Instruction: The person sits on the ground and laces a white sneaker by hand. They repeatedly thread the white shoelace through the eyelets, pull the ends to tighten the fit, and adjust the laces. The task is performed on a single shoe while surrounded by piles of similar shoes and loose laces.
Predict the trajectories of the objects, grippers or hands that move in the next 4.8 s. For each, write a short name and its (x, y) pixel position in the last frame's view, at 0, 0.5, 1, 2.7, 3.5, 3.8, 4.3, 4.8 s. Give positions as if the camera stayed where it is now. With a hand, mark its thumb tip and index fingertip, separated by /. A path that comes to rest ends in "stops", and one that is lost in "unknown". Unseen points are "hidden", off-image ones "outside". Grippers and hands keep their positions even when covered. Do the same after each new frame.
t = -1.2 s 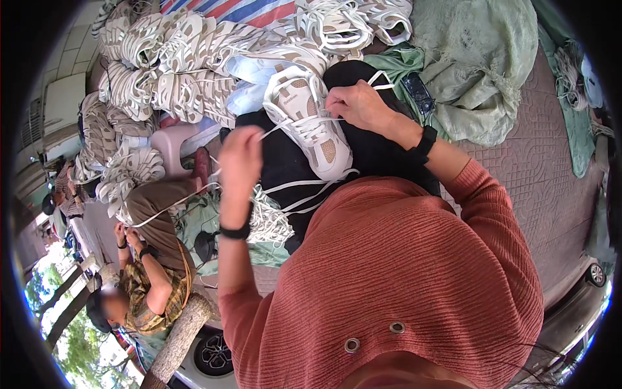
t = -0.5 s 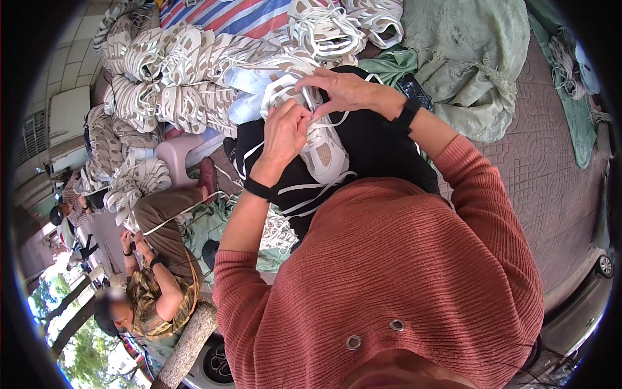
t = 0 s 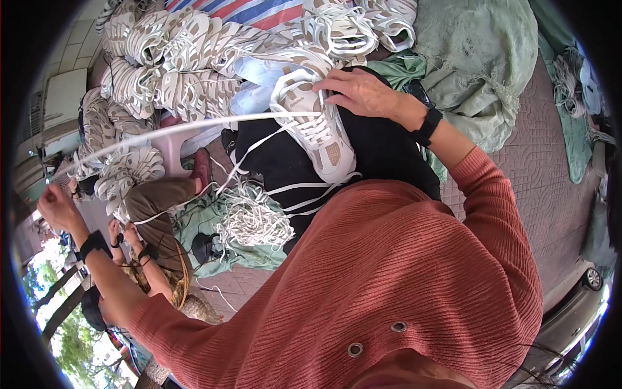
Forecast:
white shoelace: (296, 116) (289, 125) (298, 113) (295, 112) (304, 130) (306, 138) (311, 153) (313, 128)
left hand: (52, 180)/(50, 189) (99, 122)/(100, 119) (118, 107)/(126, 101) (76, 134)/(77, 137) (135, 178)/(136, 165) (108, 131)/(112, 115) (266, 120)/(252, 122) (155, 212)/(154, 202)
right hand: (330, 104)/(315, 91) (329, 135)/(333, 131) (328, 95)/(317, 90) (333, 115)/(332, 109) (321, 86)/(309, 85) (204, 236)/(177, 226) unknown

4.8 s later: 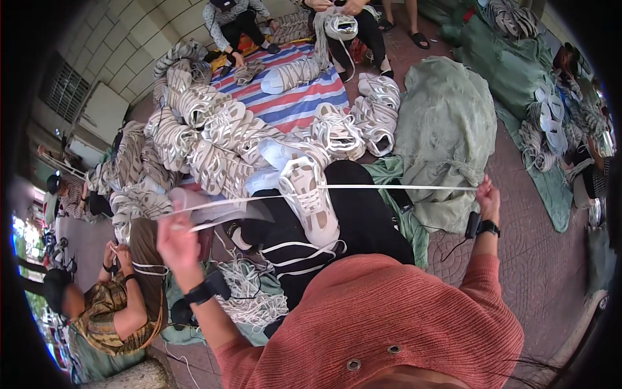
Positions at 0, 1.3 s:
left hand: (168, 223)/(171, 214) (294, 191)/(295, 187)
right hand: (487, 179)/(485, 173) (315, 168)/(315, 167)

